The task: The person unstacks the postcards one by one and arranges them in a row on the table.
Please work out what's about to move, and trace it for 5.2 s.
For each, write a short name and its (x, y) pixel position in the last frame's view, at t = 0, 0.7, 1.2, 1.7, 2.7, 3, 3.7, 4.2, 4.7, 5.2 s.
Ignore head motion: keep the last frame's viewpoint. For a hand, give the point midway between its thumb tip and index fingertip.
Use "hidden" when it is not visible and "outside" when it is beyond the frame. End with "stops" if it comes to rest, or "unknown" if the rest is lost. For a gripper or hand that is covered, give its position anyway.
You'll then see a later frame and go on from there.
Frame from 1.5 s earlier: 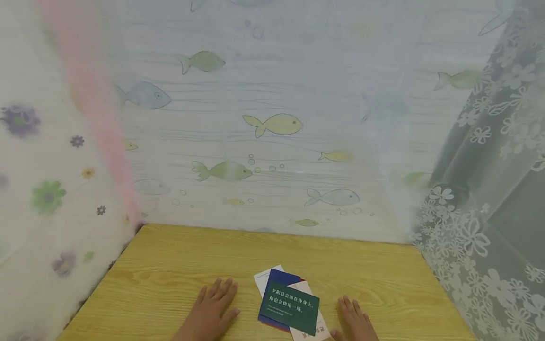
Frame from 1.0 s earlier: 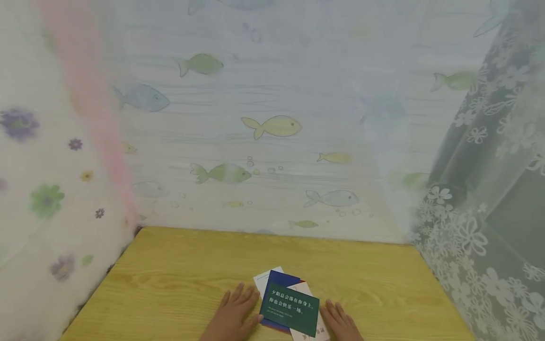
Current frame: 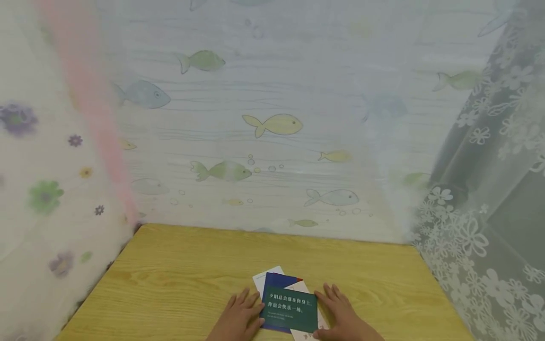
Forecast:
dark green postcard: (290, 310) (287, 318) (286, 319) (283, 320) (283, 323) (281, 324) (280, 327) (282, 325) (282, 326) (275, 326)
right hand: (313, 310) (309, 317) (307, 319) (304, 320) (304, 326) (302, 324) (299, 325) (303, 325) (304, 325) (298, 333)

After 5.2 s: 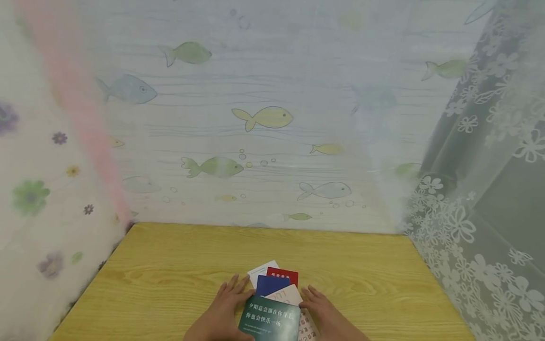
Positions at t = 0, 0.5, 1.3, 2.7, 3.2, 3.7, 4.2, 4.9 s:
dark green postcard: (270, 319) (269, 318) (274, 314) (306, 302) (312, 300) (321, 288) (338, 265) (355, 258)
left hand: (255, 313) (256, 313) (257, 311) (284, 298) (289, 297) (300, 285) (318, 265) (336, 256)
right hand: (293, 325) (292, 324) (296, 314) (326, 302) (331, 299) (340, 289) (356, 266) (371, 259)

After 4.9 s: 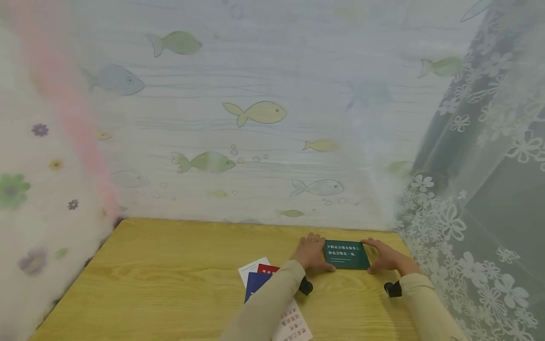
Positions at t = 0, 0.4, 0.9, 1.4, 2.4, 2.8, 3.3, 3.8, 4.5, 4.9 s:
pale pink postcard: (291, 320) (291, 320) (291, 320) (291, 320) (274, 324) (266, 327) (266, 319) (266, 321) (267, 312) (269, 303)
blue postcard: (255, 286) (255, 286) (255, 286) (255, 286) (255, 286) (246, 323) (251, 336) stops
red postcard: (267, 270) (267, 270) (267, 270) (267, 270) (267, 270) (238, 295) (268, 324) stops
white postcard: (250, 269) (250, 269) (250, 269) (250, 269) (250, 269) (234, 281) (260, 299) stops
left hand: (328, 252) (333, 253) (332, 254) (302, 273) (266, 307) (253, 320) (250, 311) (251, 312) (249, 306) (248, 299)
right hand: (362, 256) (369, 255) (366, 255) (335, 273) (291, 334) (294, 331) (293, 321) (291, 325) (294, 310) (295, 303)

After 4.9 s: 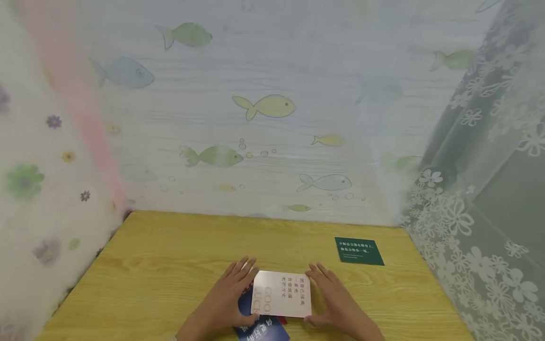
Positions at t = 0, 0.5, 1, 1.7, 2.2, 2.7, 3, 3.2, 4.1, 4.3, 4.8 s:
pale pink postcard: (281, 294) (282, 293) (282, 293) (286, 288) (292, 281) (299, 264) (304, 255) (308, 252) (317, 247) stops
right hand: (303, 296) (305, 295) (305, 294) (306, 289) (311, 281) (317, 264) (320, 255) (323, 251) (332, 249) stops

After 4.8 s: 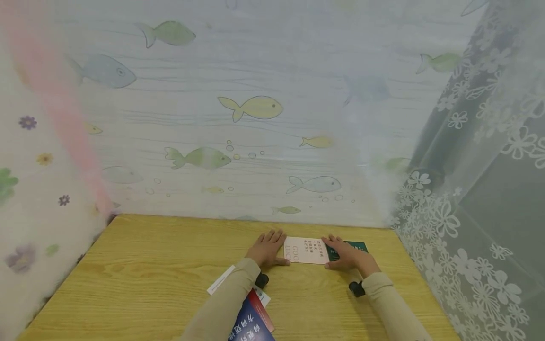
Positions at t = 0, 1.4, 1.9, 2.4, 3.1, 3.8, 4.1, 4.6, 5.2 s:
red postcard: (261, 309) (261, 309) (261, 309) (231, 294) (224, 301) stops
left hand: (285, 248) (267, 265) (240, 298) (235, 329) (235, 339) (237, 337) (236, 338) (235, 340) (223, 326)
right hand: (321, 252) (293, 289) outside outside (272, 320) stops

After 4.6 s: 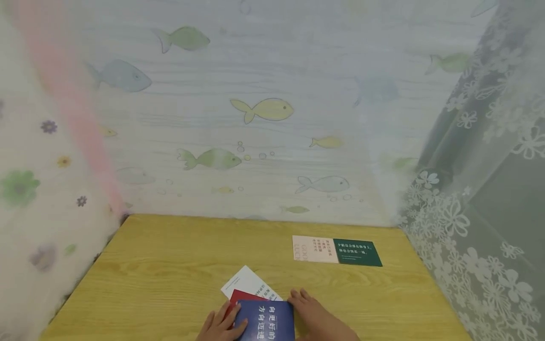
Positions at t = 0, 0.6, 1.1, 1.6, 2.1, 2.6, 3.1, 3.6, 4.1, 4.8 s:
blue postcard: (266, 321) (263, 322) (263, 324) (263, 326) (261, 322) (259, 312) (257, 304) (256, 293) (254, 287) (255, 278)
left hand: (248, 337) (237, 323) (240, 325) (241, 324) (239, 319) (234, 312) (231, 303) (230, 293) (230, 287) (232, 276)
right hand: (284, 320) (285, 319) (284, 319) (283, 323) (280, 319) (279, 309) (279, 300) (278, 291) (276, 284) (276, 276)

